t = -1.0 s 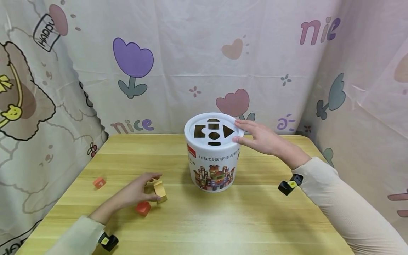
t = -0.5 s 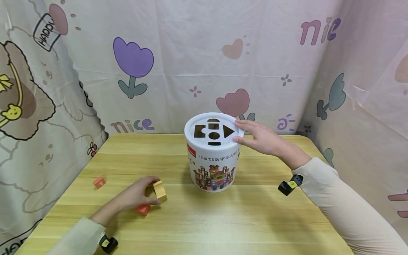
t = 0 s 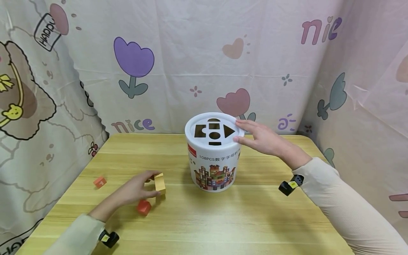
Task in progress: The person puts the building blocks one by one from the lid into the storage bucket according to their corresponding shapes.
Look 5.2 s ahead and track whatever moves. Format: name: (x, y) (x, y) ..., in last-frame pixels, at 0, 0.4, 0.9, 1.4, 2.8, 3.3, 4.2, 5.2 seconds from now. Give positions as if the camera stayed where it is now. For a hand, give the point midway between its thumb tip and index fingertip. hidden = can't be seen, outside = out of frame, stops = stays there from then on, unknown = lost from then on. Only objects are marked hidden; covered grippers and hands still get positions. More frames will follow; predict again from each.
yellow arch block: (160, 184) (162, 172) (164, 150) (169, 132) (198, 123) (200, 125) hidden hidden
left hand: (156, 184) (157, 172) (160, 151) (167, 131) (200, 122) (202, 126) (200, 129) (164, 142)

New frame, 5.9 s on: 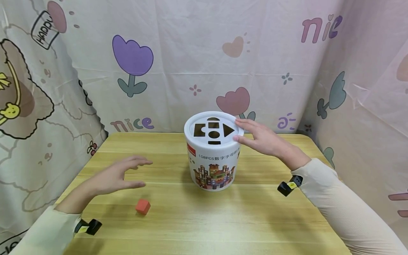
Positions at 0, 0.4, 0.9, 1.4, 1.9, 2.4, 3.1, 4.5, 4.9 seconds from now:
red cube block: (143, 206) (143, 206) (143, 206) (143, 207) (143, 201) (148, 180) (166, 148) (207, 116) (213, 120)
left hand: (142, 174) (140, 191) (140, 207) (139, 211) (141, 201) (147, 179) (165, 149) (208, 115) (214, 121)

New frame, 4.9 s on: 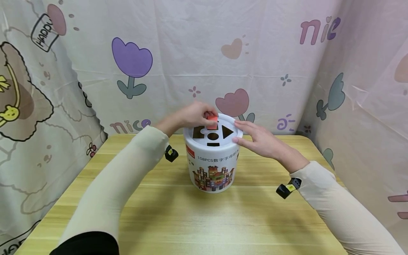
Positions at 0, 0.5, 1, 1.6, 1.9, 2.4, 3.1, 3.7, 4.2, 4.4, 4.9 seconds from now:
flat red rectangular block: (98, 183) (98, 183) (98, 183) (98, 183) (98, 183) (98, 183) (98, 183) (98, 183) (98, 183) (98, 181) (104, 173)
left hand: (213, 122) (214, 126) (209, 122) (188, 125) (172, 131) (147, 144) (113, 162) (97, 172) (95, 178) (96, 180) (101, 170)

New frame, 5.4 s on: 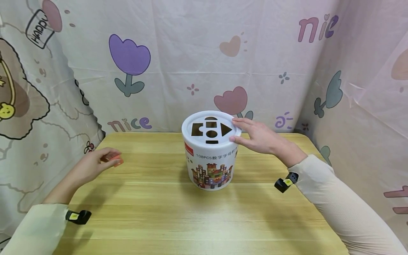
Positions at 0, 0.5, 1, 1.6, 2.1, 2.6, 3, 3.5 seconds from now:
flat red rectangular block: (117, 161) (136, 147) (158, 134) (192, 127) (209, 132) (212, 137) (213, 137) hidden
left hand: (114, 159) (135, 146) (159, 135) (193, 130) (211, 136) (214, 139) (214, 141) (209, 139)

